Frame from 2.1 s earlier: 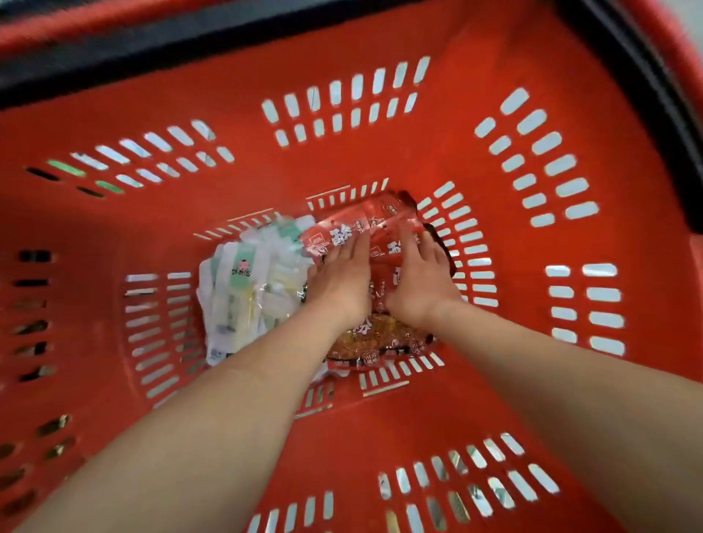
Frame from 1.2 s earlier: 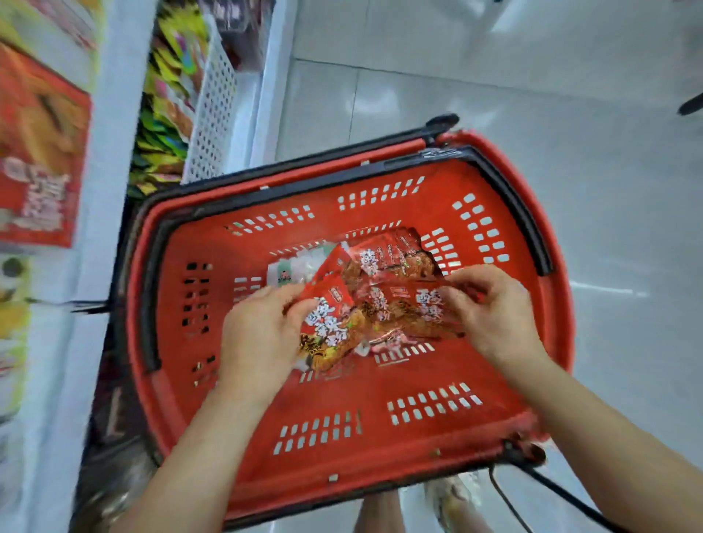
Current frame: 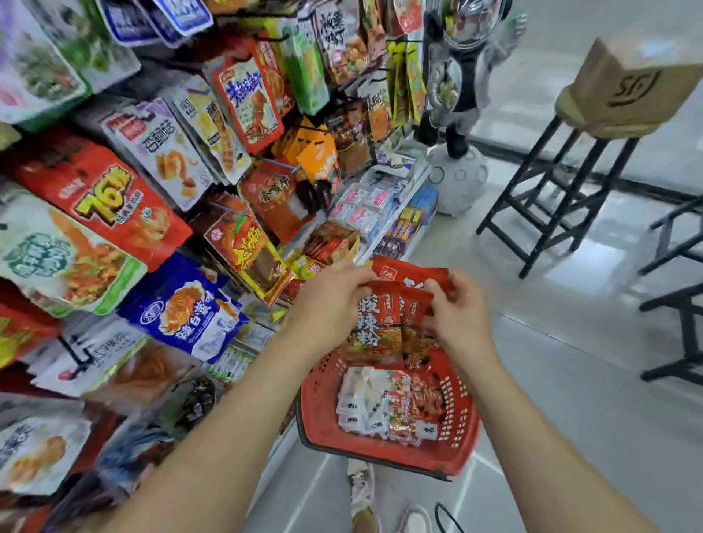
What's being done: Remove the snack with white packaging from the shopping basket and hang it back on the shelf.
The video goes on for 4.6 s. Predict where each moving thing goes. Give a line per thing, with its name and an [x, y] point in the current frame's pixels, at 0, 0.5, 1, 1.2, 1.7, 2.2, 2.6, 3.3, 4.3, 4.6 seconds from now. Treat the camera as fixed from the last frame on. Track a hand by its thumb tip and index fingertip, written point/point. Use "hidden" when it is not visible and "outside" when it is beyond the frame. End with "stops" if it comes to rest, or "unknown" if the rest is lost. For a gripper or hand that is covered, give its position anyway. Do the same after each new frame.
red hot and sour noodle packet: [371, 325] [350, 299] [242, 248] [139, 214] outside outside hidden hidden hidden hidden
left hand: [364, 284]/[377, 276] [340, 285]/[347, 284] [246, 195]/[244, 186] [153, 147]/[123, 123] outside outside unknown
right hand: [426, 278]/[419, 277] [387, 265]/[387, 265] [309, 185]/[288, 189] [185, 153]/[207, 110] [13, 24]/outside outside unknown

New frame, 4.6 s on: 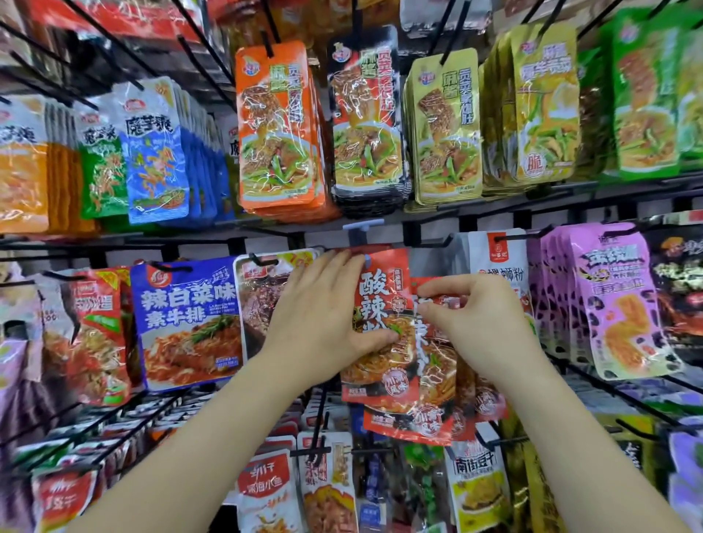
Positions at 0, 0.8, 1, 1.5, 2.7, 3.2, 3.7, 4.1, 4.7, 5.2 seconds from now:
red hot and sour noodle packet: [381, 327] [378, 301] [374, 298] [361, 269] hidden hidden hidden hidden hidden hidden
red hot and sour noodle packet: [431, 368] [440, 338] [445, 332] [434, 345] [371, 335] [373, 344] [373, 322] [365, 309] [363, 294] [356, 263]
red hot and sour noodle packet: hidden hidden hidden hidden [435, 377] [443, 383] [450, 325] [430, 350] [419, 356] [383, 358]
left hand: [403, 328]/[362, 242] [342, 299]/[352, 274] [365, 311]/[372, 276] [383, 295]/[393, 285] [360, 258]/[362, 242] [360, 264]/[362, 246] [338, 297]/[359, 242] [318, 304]/[339, 267] [343, 305]/[341, 311] [386, 304]/[377, 293]
right hand: [419, 299]/[415, 290] [463, 301]/[471, 301] [469, 297]/[479, 294] [456, 303]/[493, 289] [396, 267]/[421, 270] [396, 272]/[420, 278] [459, 266]/[459, 258] [454, 279]/[467, 281] [441, 286]/[459, 290] [430, 287]/[415, 280]

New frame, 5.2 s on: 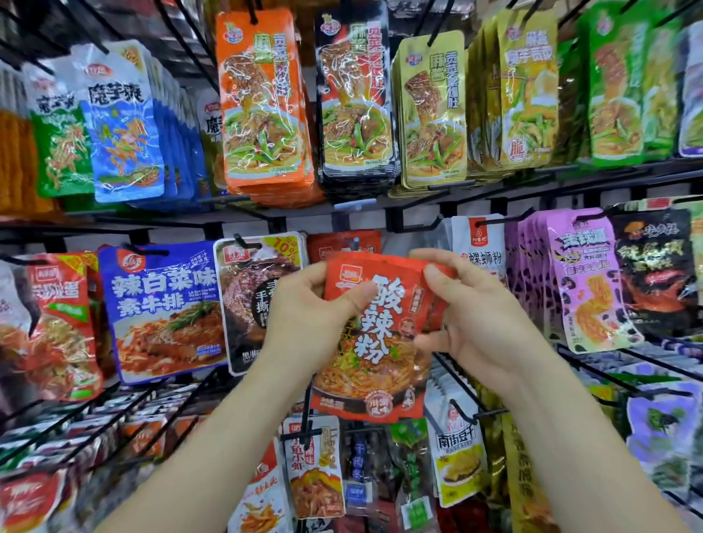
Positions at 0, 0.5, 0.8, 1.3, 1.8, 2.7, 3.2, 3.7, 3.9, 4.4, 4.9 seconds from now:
red hot and sour noodle packet: hidden [393, 325] [373, 309] [377, 321] [369, 308] [348, 267] [339, 243] hidden hidden hidden hidden
red hot and sour noodle packet: [373, 339] [278, 373] [292, 374] [295, 365] [288, 378] [295, 366] [351, 355] [367, 324] [370, 324] [364, 321] [355, 291]
left hand: [376, 285]/[368, 274] [298, 277]/[323, 268] [342, 265]/[355, 215] [341, 264]/[344, 237] [343, 285]/[345, 240] [295, 275]/[326, 265] [325, 266]/[349, 254] [345, 248]/[347, 221] [342, 256]/[348, 232] [354, 302]/[344, 227] [354, 296]/[366, 261]
right hand: [419, 268]/[404, 261] [415, 246]/[407, 235] [383, 236]/[363, 225] [368, 247]/[357, 234] [344, 280]/[359, 219] [355, 289]/[359, 238] [357, 285]/[361, 258] [366, 250]/[365, 224] [357, 257]/[362, 229] [349, 326]/[353, 229] [371, 284]/[366, 245]

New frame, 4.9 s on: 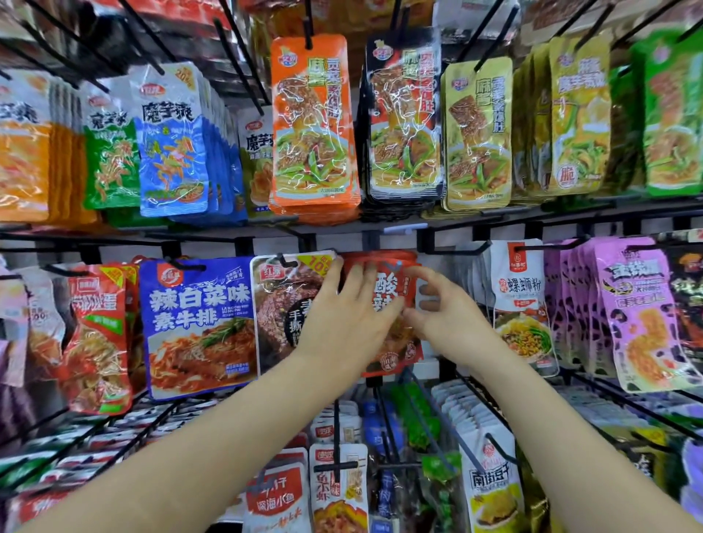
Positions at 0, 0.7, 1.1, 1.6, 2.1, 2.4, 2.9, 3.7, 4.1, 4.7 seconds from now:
red hot and sour noodle packet: [387, 313] [385, 309] [380, 301] stops
left hand: [388, 319]/[401, 283] [376, 305]/[379, 296] [387, 348]/[395, 339] outside unknown
right hand: [405, 307]/[400, 266] [398, 302]/[402, 254] [428, 319]/[414, 287] outside unknown

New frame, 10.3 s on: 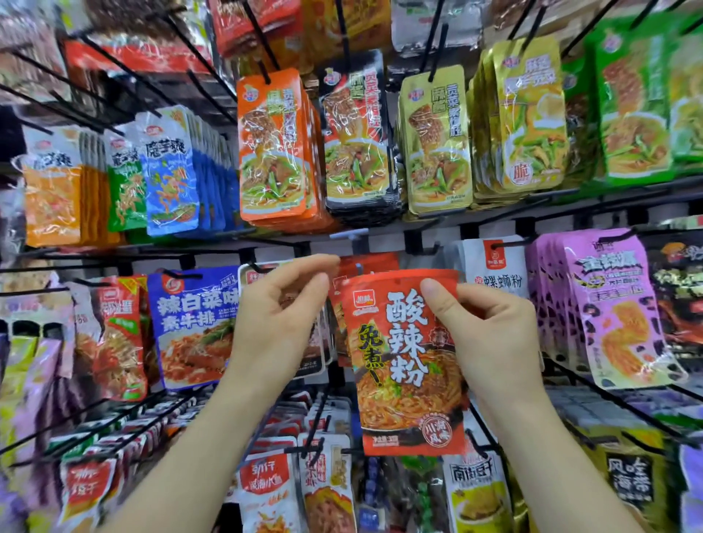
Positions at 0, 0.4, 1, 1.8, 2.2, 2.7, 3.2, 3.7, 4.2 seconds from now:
red hot and sour noodle packet: [406, 363] [375, 344] [362, 343] [353, 320] hidden hidden hidden hidden hidden
red hot and sour noodle packet: hidden [436, 396] [426, 390] [426, 357] [386, 349] [364, 341] [371, 333] [370, 315] [366, 311]
left hand: [326, 279]/[344, 263] [360, 268]/[353, 263] [361, 276]/[365, 260] [348, 275]/[368, 253] [360, 269]/[368, 258] [352, 273]/[360, 257] [369, 343]/[364, 300] [347, 336]/[369, 300] [345, 325]/[365, 303]
right hand: [423, 283]/[420, 308] [390, 278]/[391, 311] [380, 275]/[393, 313] [430, 285]/[431, 270] [395, 283]/[401, 277] [370, 276]/[365, 259] [377, 297]/[370, 251] [387, 275]/[394, 258] [386, 315]/[374, 294]

